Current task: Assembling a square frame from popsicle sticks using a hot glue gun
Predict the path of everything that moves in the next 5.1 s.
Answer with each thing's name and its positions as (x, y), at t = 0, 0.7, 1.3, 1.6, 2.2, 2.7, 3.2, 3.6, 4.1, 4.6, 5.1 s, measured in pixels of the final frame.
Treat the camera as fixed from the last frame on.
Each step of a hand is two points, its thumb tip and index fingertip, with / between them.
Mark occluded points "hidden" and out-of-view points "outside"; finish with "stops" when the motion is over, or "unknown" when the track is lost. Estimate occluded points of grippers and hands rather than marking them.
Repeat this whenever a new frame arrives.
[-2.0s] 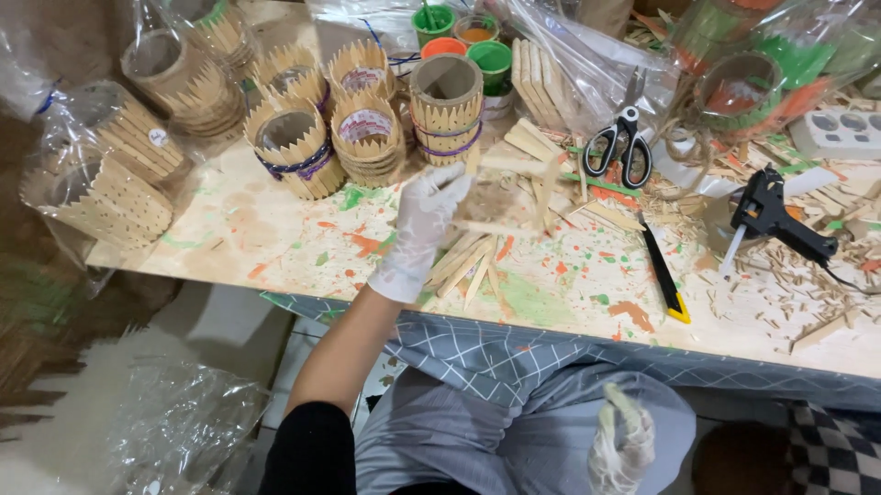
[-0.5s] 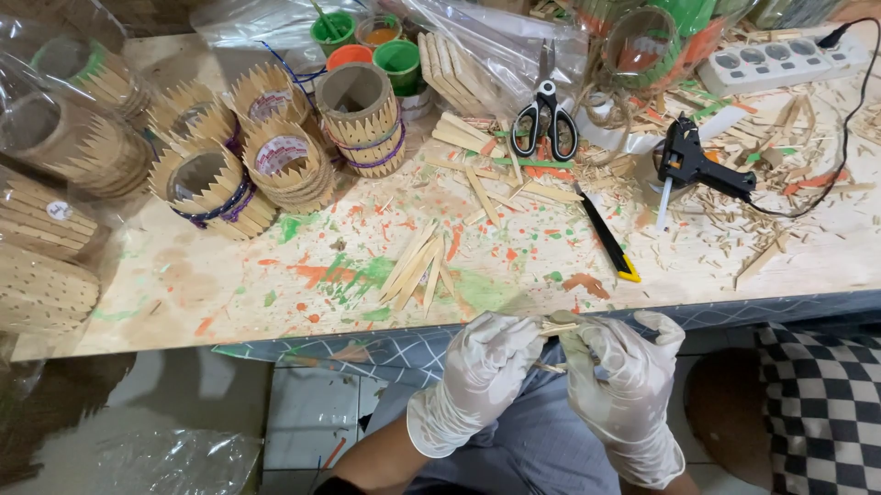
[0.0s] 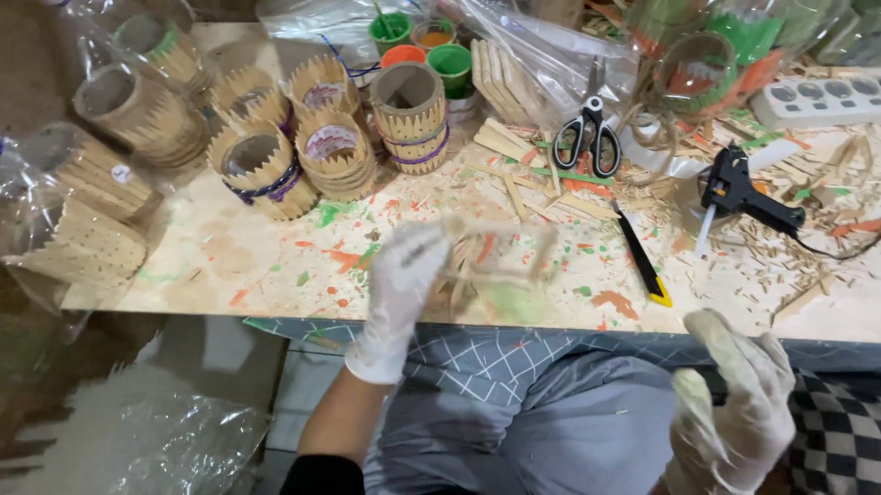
square popsicle stick frame: (498, 253) (424, 160) stops
bunch of pointed popsicle sticks: (458, 279) (458, 279) (453, 263) (455, 244) (462, 243) (461, 243) (455, 253) stops
left hand: (451, 244)/(451, 230) (387, 167)/(381, 154) (449, 245)/(429, 228) (460, 255)/(451, 240) (446, 237)/(448, 234) (442, 256)/(441, 230) (413, 240)/(409, 229) (414, 243)/(413, 235) (417, 243)/(424, 230) (496, 190)/(526, 170) (535, 157)/(516, 140)
right hand: (683, 363)/(703, 327) (671, 399)/(669, 372) (643, 386)/(643, 366) (655, 409)/(619, 365) (637, 408)/(610, 371) (612, 385)/(613, 369) (587, 430)/(585, 405) (579, 440)/(577, 415) (577, 479)/(574, 450) (607, 396)/(607, 377) (617, 387)/(625, 360)

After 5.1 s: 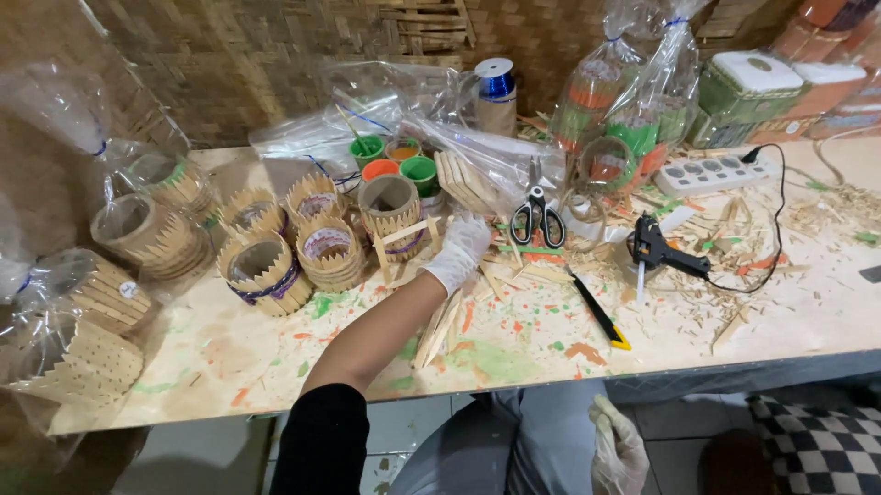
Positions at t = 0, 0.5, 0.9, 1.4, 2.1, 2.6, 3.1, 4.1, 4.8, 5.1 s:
black and yellow utility knife: (597, 309) (597, 309) (594, 301) (607, 306) (583, 359) (582, 393) (594, 411) (533, 390) (557, 408) (604, 367)
wooden popsicle stick: hidden hidden (542, 317) (547, 313) (551, 327) (543, 366) (547, 393) (492, 381) (511, 391) (529, 423)
left hand: (495, 233)/(477, 221) (476, 225)/(477, 223) (538, 328)/(548, 318) (542, 324)/(546, 334) (536, 327)/(530, 349) (538, 400)/(540, 423) (539, 393)/(566, 415) (481, 391)/(502, 405) (502, 401)/(519, 417) (521, 436)/(539, 454)
right hand: (603, 429)/(605, 402) (587, 421)/(584, 403) (593, 319)/(608, 300) (605, 324)/(615, 312) (577, 353)/(583, 367) (591, 380)/(597, 399) (579, 412)/(592, 426) (529, 392)/(531, 391) (543, 398)/(557, 411) (593, 363)/(585, 377)

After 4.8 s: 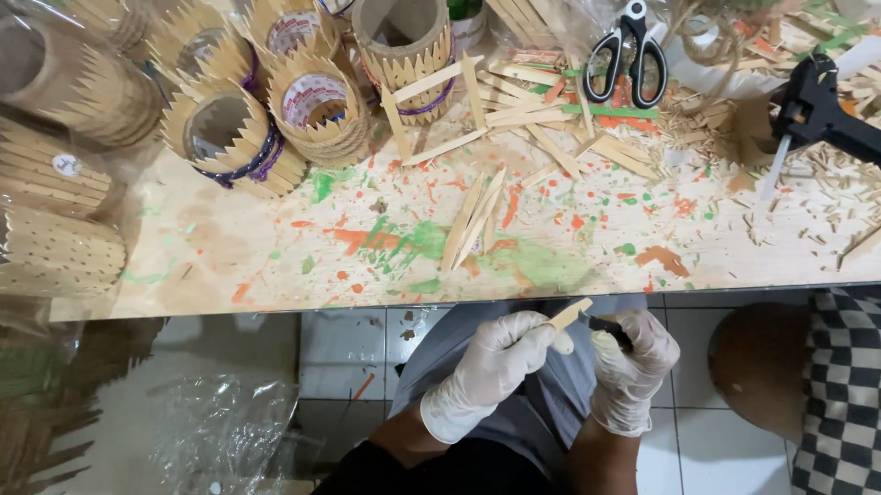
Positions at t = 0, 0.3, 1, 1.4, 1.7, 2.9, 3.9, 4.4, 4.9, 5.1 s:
black and yellow utility knife: (611, 330) (688, 292) (606, 324) (683, 289) (654, 317) (595, 341) (594, 339) (672, 303) (677, 316) (688, 316)
wooden popsicle stick: (562, 320) (581, 361) (545, 311) (553, 314) (556, 312) (550, 324) (545, 328) (540, 322) (486, 207) (486, 214)
left hand: (549, 332)/(568, 351) (570, 378)/(589, 397) (540, 323)/(549, 307) (536, 330)/(547, 313) (547, 320)/(561, 314) (540, 331)/(552, 364) (536, 336)/(551, 352) (532, 328)/(545, 340) (486, 217)/(458, 191) (517, 188)/(508, 167)
right hand: (596, 319)/(610, 332) (675, 287)/(656, 300) (610, 312)/(616, 317) (680, 277)/(660, 298) (630, 316)/(633, 294) (577, 337)/(587, 338) (574, 336)/(596, 337) (676, 297)/(662, 300) (688, 310)/(650, 327) (699, 314)/(652, 322)

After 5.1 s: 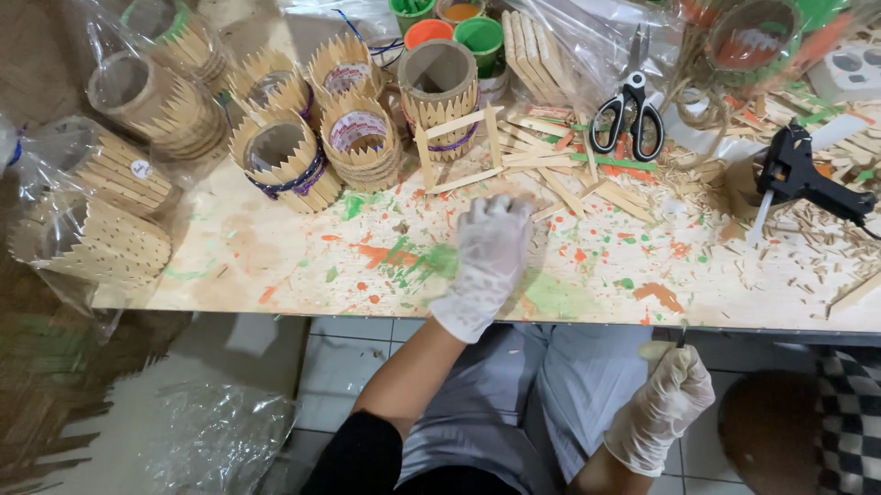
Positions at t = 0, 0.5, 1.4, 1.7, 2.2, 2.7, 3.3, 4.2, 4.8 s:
black and yellow utility knife: (681, 351) (704, 362) (666, 353) (620, 350) (595, 363) (584, 359) (592, 364) (636, 383) (610, 375)
wooden popsicle stick: hidden hidden (600, 154) (570, 335) (550, 343) (540, 341) (547, 343) (565, 359) (522, 332)
left hand: (527, 224)/(519, 205) (527, 155)/(525, 142) (565, 179)/(565, 188) (556, 350)/(565, 339) (543, 346)/(552, 372) (523, 365)/(538, 389) (539, 349)/(547, 369) (546, 362)/(552, 372) (526, 332)/(541, 351)
right hand: (691, 348)/(648, 356) (711, 360)/(662, 359) (670, 355)/(651, 366) (616, 351)/(612, 339) (579, 353)/(586, 351) (584, 342)/(586, 366) (571, 355)/(584, 363) (601, 369)/(606, 336) (563, 427)/(551, 368)

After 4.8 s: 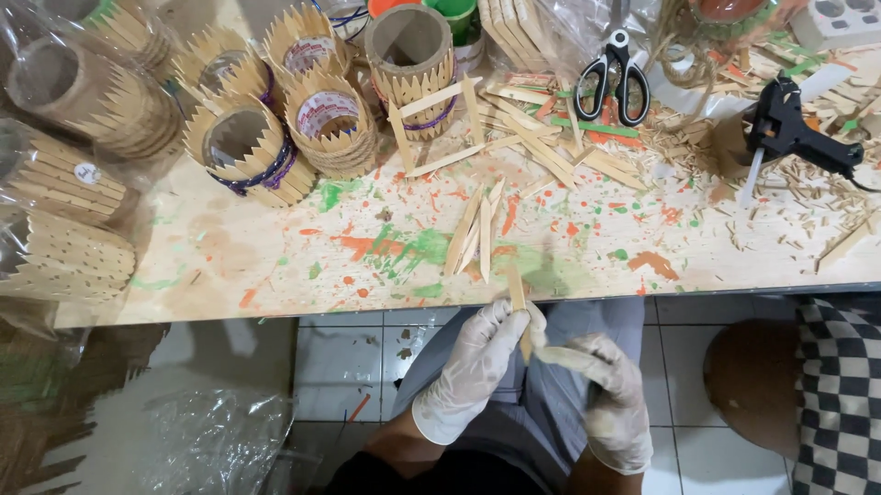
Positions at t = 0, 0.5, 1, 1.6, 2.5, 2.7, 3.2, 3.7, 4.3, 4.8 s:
black and yellow utility knife: (611, 348) (590, 344) (613, 334) (585, 338) (686, 316) (698, 316) (726, 343) (642, 333) (607, 348) (644, 302)
wooden popsicle stick: (520, 313) (551, 326) (544, 325) (545, 324) (488, 209) (489, 216) (493, 234) stops
wooden popsicle stick: hidden hidden hidden hidden hidden hidden hidden (604, 278) (566, 326) (602, 430)
left hand: (526, 315)/(543, 332) (541, 334)/(543, 360) (531, 326)/(555, 346) (534, 335)/(538, 352) (494, 212)/(460, 197) (501, 173)/(506, 152) (517, 127)/(532, 126) (583, 295)/(590, 298) (556, 335)/(555, 362) (565, 391)/(569, 397)
right hand: (570, 408)/(552, 348) (577, 344)/(586, 332) (615, 329)/(629, 347) (574, 335)/(595, 326) (696, 313)/(663, 315) (710, 317)/(666, 318) (741, 346)/(690, 342) (640, 331)/(629, 326) (587, 341)/(597, 337) (616, 302)/(620, 312)

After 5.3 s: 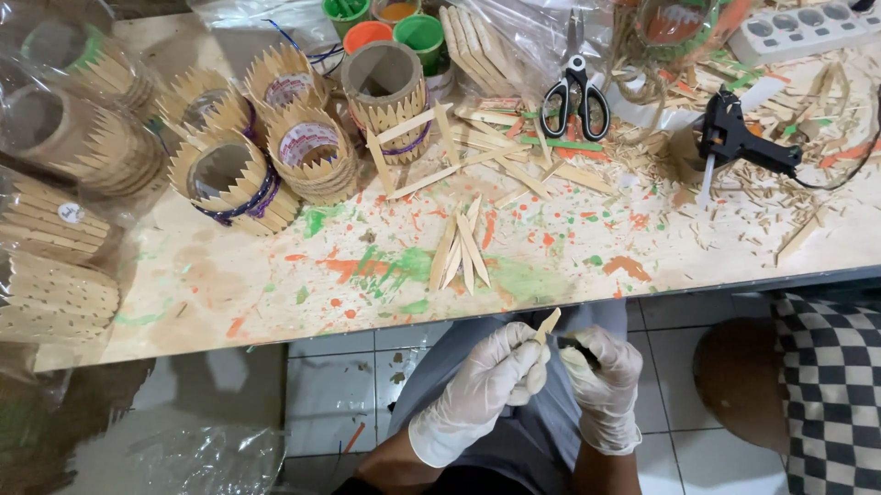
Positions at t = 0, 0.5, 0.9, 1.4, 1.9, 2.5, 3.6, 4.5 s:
black and yellow utility knife: (580, 351) (656, 306) (617, 336) (596, 349) (589, 349) (658, 304) (645, 312) (670, 324)
wooden popsicle stick: (542, 333) (537, 342) (537, 350) (547, 350) (544, 336) (554, 355) (528, 306) hidden
left hand: (536, 346)/(540, 357) (533, 352)/(537, 367) (539, 347)/(543, 334) (547, 363)/(554, 315) (532, 343)/(546, 368) (540, 371)/(569, 389) (512, 321)/(517, 317) (481, 160)/(492, 139)
right hand: (570, 346)/(591, 336) (656, 307)/(658, 311) (619, 339)/(607, 343) (587, 349)/(595, 345) (576, 347)/(602, 336) (645, 296)/(635, 313) (647, 307)/(632, 324) (679, 324)/(651, 339)

